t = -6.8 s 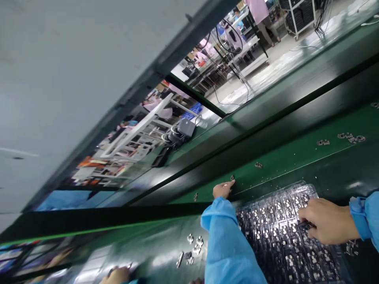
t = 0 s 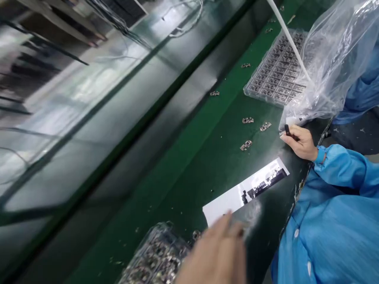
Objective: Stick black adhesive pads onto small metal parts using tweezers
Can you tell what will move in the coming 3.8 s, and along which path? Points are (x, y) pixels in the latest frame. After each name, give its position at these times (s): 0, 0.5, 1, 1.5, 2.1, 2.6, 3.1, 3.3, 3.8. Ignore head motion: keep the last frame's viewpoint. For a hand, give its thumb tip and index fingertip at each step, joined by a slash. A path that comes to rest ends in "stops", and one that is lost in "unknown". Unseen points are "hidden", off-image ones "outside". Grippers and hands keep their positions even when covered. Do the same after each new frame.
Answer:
black tweezers: (288, 131) (291, 141) (274, 152) (273, 153) (272, 154) (272, 147) (262, 162) (263, 164) (263, 165)
left hand: (237, 244)/(244, 218) (283, 192)/(284, 192) (278, 188)/(279, 188) (277, 188)/(279, 189) (277, 188)/(279, 189) (270, 186)/(271, 182) (261, 185)/(258, 180) stops
right hand: (281, 138)/(284, 141) (285, 150)/(285, 148) (267, 162)/(270, 156) (266, 163)/(271, 157) (266, 165)/(270, 158) (265, 150)/(270, 148) (253, 171)/(260, 164) (253, 174)/(260, 167) (253, 176)/(260, 169)

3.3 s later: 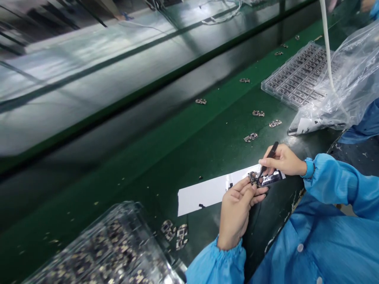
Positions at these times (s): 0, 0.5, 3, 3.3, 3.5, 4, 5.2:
black tweezers: (268, 159) (268, 161) (295, 166) (295, 165) (296, 161) (283, 151) (279, 152)
small metal part: (253, 177) (254, 177) hidden hidden hidden (90, 178) (90, 178)
left hand: (259, 184)/(255, 177) (260, 183)/(254, 177) (157, 124)/(162, 125) (155, 109)/(147, 114) (178, 108)/(174, 105) (273, 200)/(277, 195) (271, 195)/(277, 192)
right hand: (257, 167)/(264, 163) (256, 170)/(262, 165) (289, 171)/(289, 161) (289, 167)/(286, 162) (289, 163)/(287, 161) (274, 160)/(277, 154) (271, 163)/(275, 159)

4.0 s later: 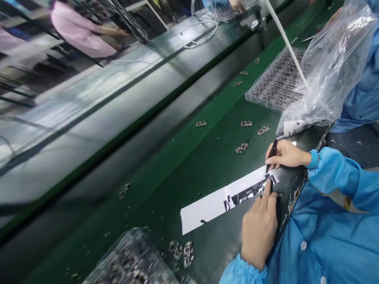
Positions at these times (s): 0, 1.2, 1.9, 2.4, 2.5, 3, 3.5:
black tweezers: (271, 156) (268, 158) (260, 161) (260, 165) (261, 164) (259, 168) (259, 169)
left hand: (270, 205)/(274, 199) (268, 201)/(274, 196) (255, 191)/(253, 185) (248, 190)/(248, 188) (246, 191)/(245, 189) (252, 193)/(249, 187) (253, 191)/(250, 188)
right hand: (263, 167)/(267, 159) (260, 170)/(266, 165) (249, 169)/(256, 167) (250, 171)/(257, 169) (251, 170)/(257, 169) (246, 178)/(254, 174) (248, 180)/(254, 176)

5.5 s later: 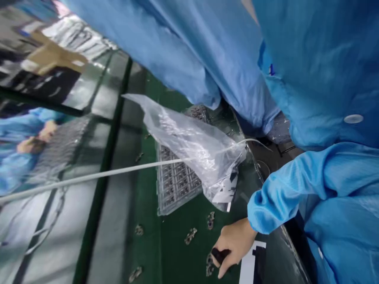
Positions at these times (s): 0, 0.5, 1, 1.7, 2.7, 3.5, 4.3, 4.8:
black tweezers: (219, 255) (217, 250) (233, 246) (233, 244) (232, 247) (225, 279) (230, 282) (230, 282)
right hand: outside/(221, 273) (218, 276)/(220, 265) (234, 283)/(235, 265) (235, 267)/(237, 249) (234, 273)/(238, 251) outside/(232, 282) outside outside

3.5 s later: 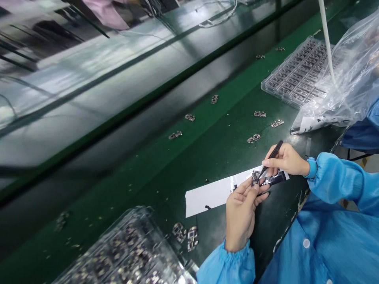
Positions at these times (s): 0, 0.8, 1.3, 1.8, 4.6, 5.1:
right hand: (260, 167)/(265, 164) (258, 175)/(264, 170) (259, 173)/(265, 168) (259, 174)/(264, 169) (253, 164)/(255, 163) (257, 164)/(261, 168)

